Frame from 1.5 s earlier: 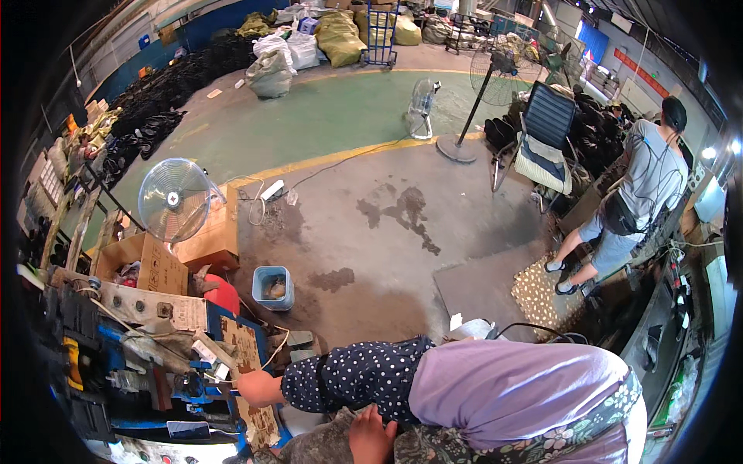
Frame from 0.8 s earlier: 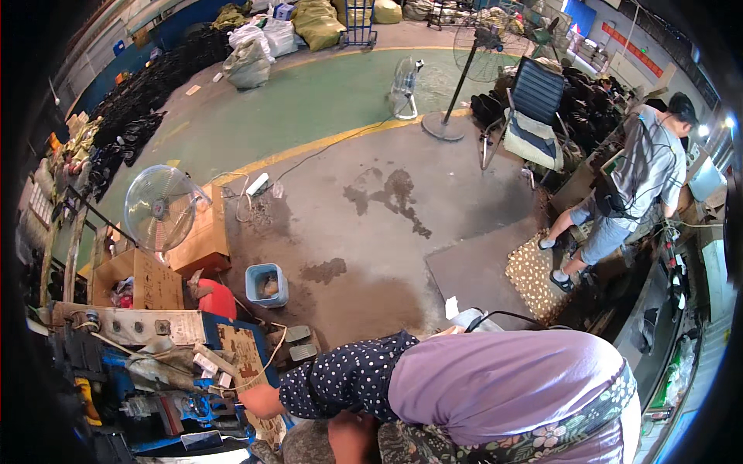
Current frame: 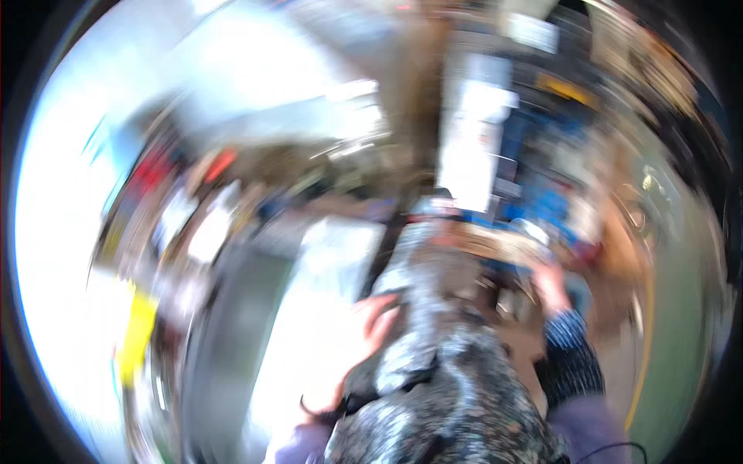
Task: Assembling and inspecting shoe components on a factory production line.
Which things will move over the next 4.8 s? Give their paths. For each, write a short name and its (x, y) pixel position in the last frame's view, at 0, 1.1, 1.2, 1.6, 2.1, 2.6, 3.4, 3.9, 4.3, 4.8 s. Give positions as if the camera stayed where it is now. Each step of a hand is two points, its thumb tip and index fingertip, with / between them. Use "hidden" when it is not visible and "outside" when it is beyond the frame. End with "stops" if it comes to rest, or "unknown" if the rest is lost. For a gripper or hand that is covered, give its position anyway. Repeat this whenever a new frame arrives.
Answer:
black shoe with white insole: hidden (215, 448) (216, 447) (227, 380) (376, 335) (384, 322) (380, 349) (389, 345) (363, 340) (367, 333)
left hand: (389, 318)/(387, 302) (228, 442)/(229, 454) (228, 441)/(230, 451) (240, 403)/(244, 395) (382, 353)/(343, 310) (387, 321)/(352, 295) (371, 322)/(361, 300) (362, 315)/(363, 295) (343, 316)/(334, 326) (337, 333)/(346, 330)
right hand: (531, 260)/(528, 261) (552, 259)/(556, 245) (552, 259)/(555, 245) (515, 266)/(516, 250) (368, 303)/(363, 281) (373, 302)/(362, 286) (386, 316)/(383, 328) (394, 338)/(398, 315) (366, 336)/(384, 310) (375, 326)/(379, 299)

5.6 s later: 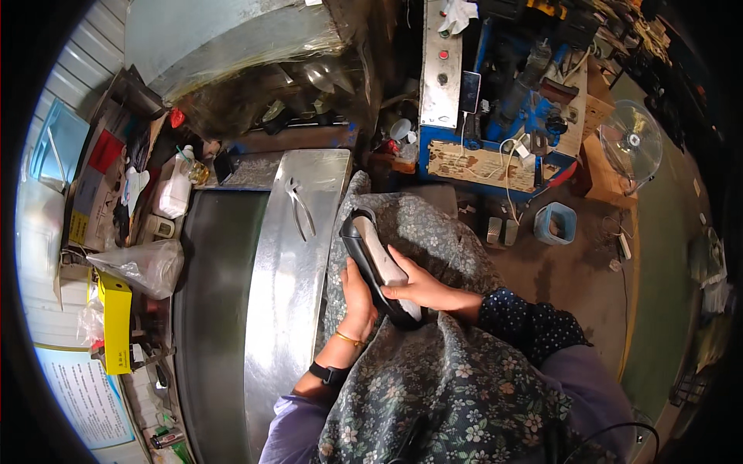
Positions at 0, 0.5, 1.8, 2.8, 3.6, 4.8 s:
black shoe with white insole: (380, 267) (447, 187) (545, 30) (546, 18) (546, 16) (555, 28)
left hand: (349, 258)/(362, 254) (369, 272)/(367, 263) (359, 260)/(359, 256) (359, 260)/(359, 260) (361, 261)/(362, 260) (365, 259)/(366, 258)
right hand: (382, 293)/(390, 249) (469, 224)/(468, 173) (538, 52)/(545, 30) (540, 35)/(546, 12) (542, 26)/(546, 7) (545, 42)/(560, 25)

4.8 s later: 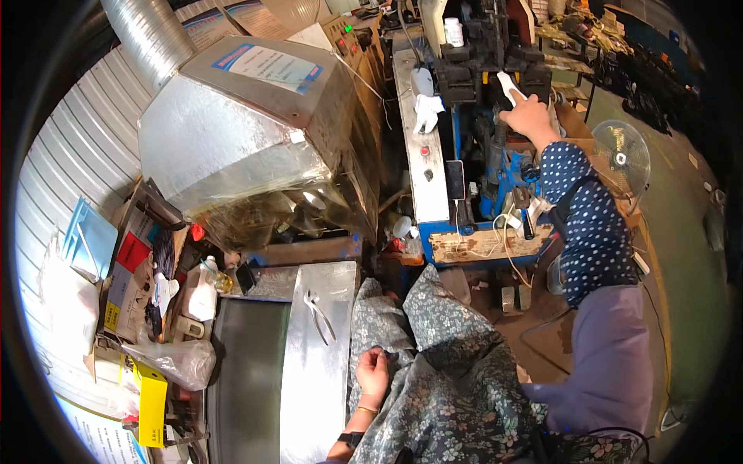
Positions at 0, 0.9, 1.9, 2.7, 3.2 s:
black shoe with white insole: (512, 94) (351, 340) (287, 249) hidden hidden
left hand: (382, 354)/(382, 353) (318, 323)/(340, 306) (321, 370)/(307, 362) (328, 428)/(316, 418) (320, 460)/(305, 457)
right hand: (504, 116)/(514, 91) (391, 371)/(372, 318) (336, 344)/(330, 338) (354, 367)/(352, 365) (356, 365)/(354, 362)

